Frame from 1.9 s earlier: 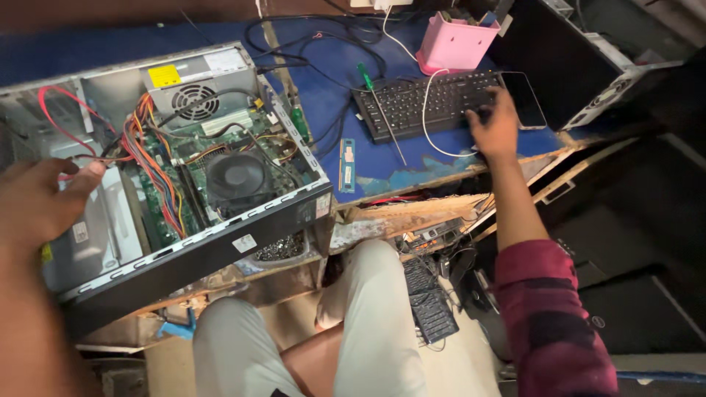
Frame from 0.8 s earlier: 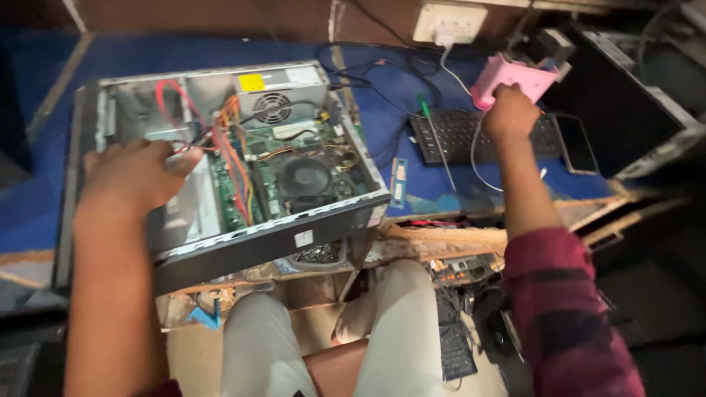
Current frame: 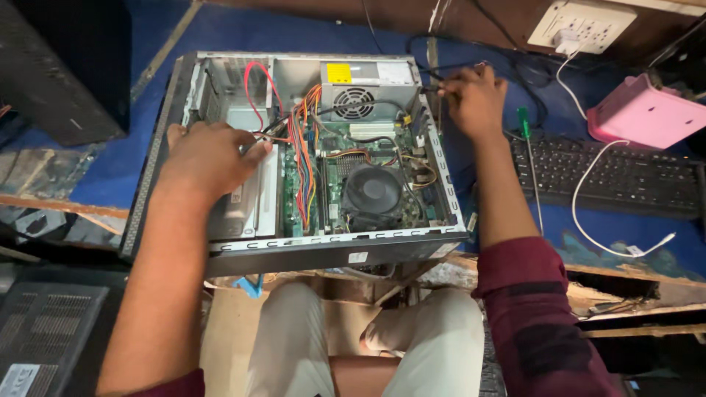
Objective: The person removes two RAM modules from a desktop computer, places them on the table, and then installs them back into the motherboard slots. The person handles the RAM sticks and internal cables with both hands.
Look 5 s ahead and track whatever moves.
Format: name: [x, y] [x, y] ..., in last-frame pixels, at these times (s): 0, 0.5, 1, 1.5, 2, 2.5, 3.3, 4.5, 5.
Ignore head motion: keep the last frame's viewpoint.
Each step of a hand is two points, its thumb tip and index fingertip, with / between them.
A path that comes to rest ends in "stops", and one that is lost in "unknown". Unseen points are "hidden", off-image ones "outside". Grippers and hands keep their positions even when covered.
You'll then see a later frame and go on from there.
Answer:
black power cable: [443, 87] [441, 93] [479, 93] [474, 151] stops
left hand: [268, 151]/[254, 145] [268, 148]/[254, 149] [266, 149]/[252, 146] [267, 147]/[245, 138] [258, 154]/[251, 156] [327, 279]/[304, 255] [328, 274]/[322, 243] [286, 194]/[285, 176] [292, 200]/[288, 193]
right hand: [446, 95]/[443, 89] [442, 93]/[443, 86] [476, 98]/[474, 97] [408, 101]/[403, 88] [318, 145]/[327, 136] [329, 155]/[340, 138] [334, 149]/[336, 135] [318, 145]/[333, 131] [296, 109]/[307, 127]

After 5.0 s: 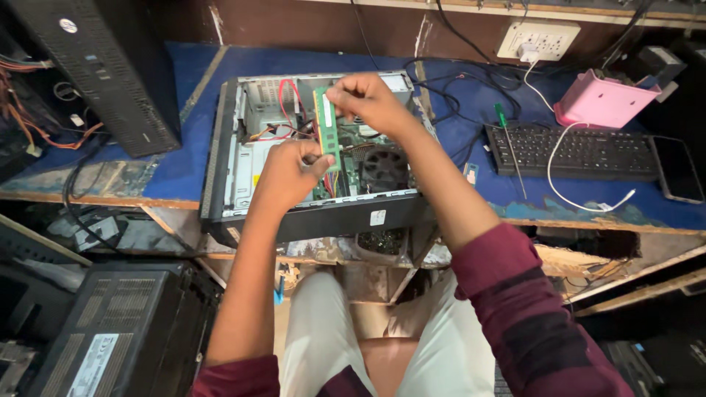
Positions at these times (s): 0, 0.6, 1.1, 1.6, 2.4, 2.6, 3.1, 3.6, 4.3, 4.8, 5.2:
green RAM stick: [327, 127] [331, 134] [342, 150] [343, 151] [341, 141] [344, 146] [345, 141] [349, 145] [491, 188] stops
left hand: [330, 159]/[326, 157] [315, 144]/[320, 150] [307, 150]/[315, 163] [308, 153]/[316, 164] [304, 145]/[312, 156] [307, 143]/[316, 152] [307, 144]/[317, 155] [316, 147]/[327, 155] [322, 140]/[329, 142] [322, 143]/[326, 145] [319, 151]/[323, 151]
right hand: [330, 96]/[337, 111] [351, 142]/[338, 126] [368, 128]/[355, 132] [367, 128]/[356, 132] [430, 312]/[401, 309] [452, 322]/[428, 321] [473, 331]/[449, 330] [377, 141]/[375, 129] [511, 193]/[515, 192] [564, 144]/[571, 142] [596, 76]/[607, 75]

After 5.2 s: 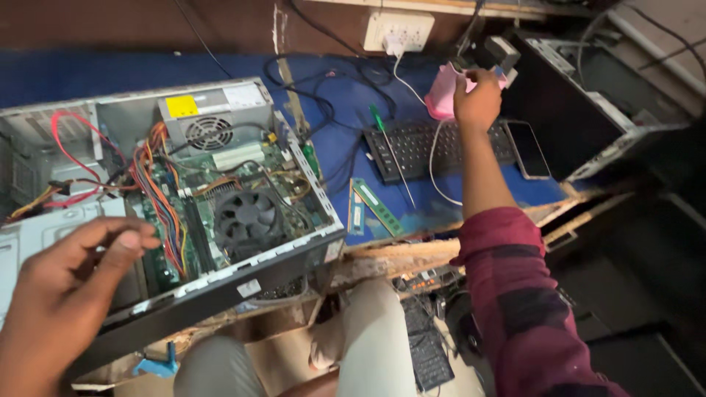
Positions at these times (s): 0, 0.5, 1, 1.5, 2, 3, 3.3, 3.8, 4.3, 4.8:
green RAM stick: hidden hidden hidden hidden [379, 198] [369, 234] stops
bunch of RAM sticks: hidden hidden [485, 42] [435, 128] [406, 128] [383, 103] [161, 175] [80, 241] outside outside
green RAM stick: hidden hidden hidden hidden hidden hidden [215, 155] [151, 211] [209, 181] [156, 214]
left hand: [133, 242]/[145, 235] [151, 249]/[156, 238] [150, 239]/[155, 234] [146, 242]/[153, 236] [142, 244]/[149, 238] [131, 255]/[138, 242] [123, 246]/[130, 212] [77, 240]/[127, 223] outside/[9, 240] [49, 239]/[80, 243]
right hand: [460, 76]/[469, 74] [464, 59]/[470, 67] [524, 20]/[522, 14] [469, 109]/[464, 109] [384, 142]/[421, 115] [388, 112]/[390, 110] [193, 187]/[191, 179] [141, 235]/[138, 235] [199, 181]/[204, 188] [171, 235]/[144, 209]

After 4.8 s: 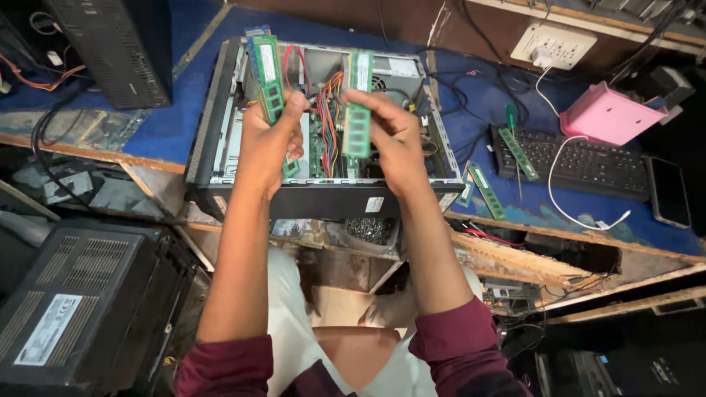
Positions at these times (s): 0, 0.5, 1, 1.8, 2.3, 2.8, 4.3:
green RAM stick: [357, 105] [334, 131] [343, 130] [343, 132] [368, 105] [332, 146] [309, 109]
left hand: [300, 98]/[304, 111] [313, 113]/[311, 112] [317, 123]/[308, 118] [317, 124]/[309, 119] [286, 107]/[286, 105] [285, 103]/[292, 84] [286, 103]/[299, 91]
right hand: [361, 122]/[351, 100] [342, 138]/[351, 115] [353, 132]/[348, 120] [353, 133]/[348, 122] [378, 113]/[371, 101] [324, 164]/[325, 146] [342, 138]/[338, 138]

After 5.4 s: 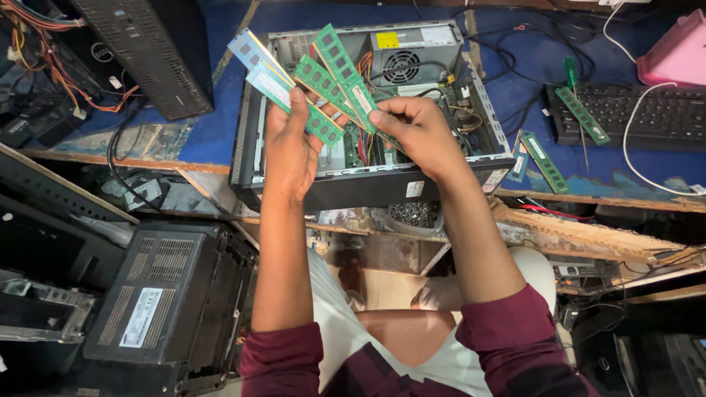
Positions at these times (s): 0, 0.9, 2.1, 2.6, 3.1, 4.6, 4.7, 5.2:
green RAM stick: [581, 115] [581, 115] [581, 115] [581, 115] [581, 115] [620, 100] [617, 102] [442, 82]
bunch of RAM sticks: [298, 90] [327, 97] [363, 97] [372, 95] outside [690, 163] stops
green RAM stick: [347, 79] [348, 97] hidden hidden hidden hidden hidden hidden
left hand: [294, 89]/[315, 75] [335, 101]/[351, 87] [362, 102]/[377, 89] [373, 104]/[350, 53] [372, 103]/[370, 74] [425, 363]/[438, 333] [426, 371]/[437, 346] [421, 372]/[436, 330]
right hand: [373, 117]/[367, 121] [357, 144]/[357, 150] [356, 137]/[355, 143] [360, 132]/[353, 119] [685, 122]/[669, 134] [621, 115]/[629, 113] [621, 116]/[625, 113] [454, 98]/[452, 90]

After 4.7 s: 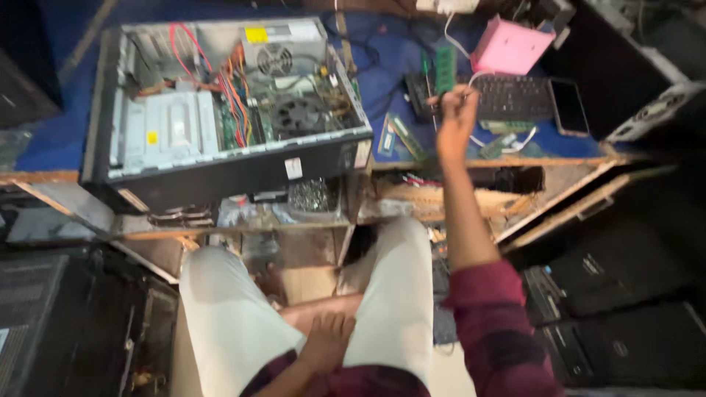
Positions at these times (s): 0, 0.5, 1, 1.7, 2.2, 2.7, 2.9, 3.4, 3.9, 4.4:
green RAM stick: [445, 77] [290, 59] [285, 77] [279, 94] [261, 94] [228, 52] [244, 58] [244, 75] [234, 74] [254, 98]
left hand: [343, 345]/[349, 318] [338, 346]/[346, 303] [333, 335]/[333, 287] [238, 95]/[238, 99] [229, 88]/[229, 91] [193, 66]/[182, 49] [178, 67]/[167, 59] [143, 69]/[122, 61] [168, 91]/[157, 93] [157, 71]/[124, 58]
right hand: [448, 88]/[452, 86] [305, 73]/[303, 66] [298, 91]/[305, 81] [300, 113]/[303, 101] [280, 102]/[282, 76] [242, 62]/[237, 5] [253, 62]/[244, 24] [259, 82]/[252, 59] [254, 90]/[247, 66] [259, 96]/[251, 77]

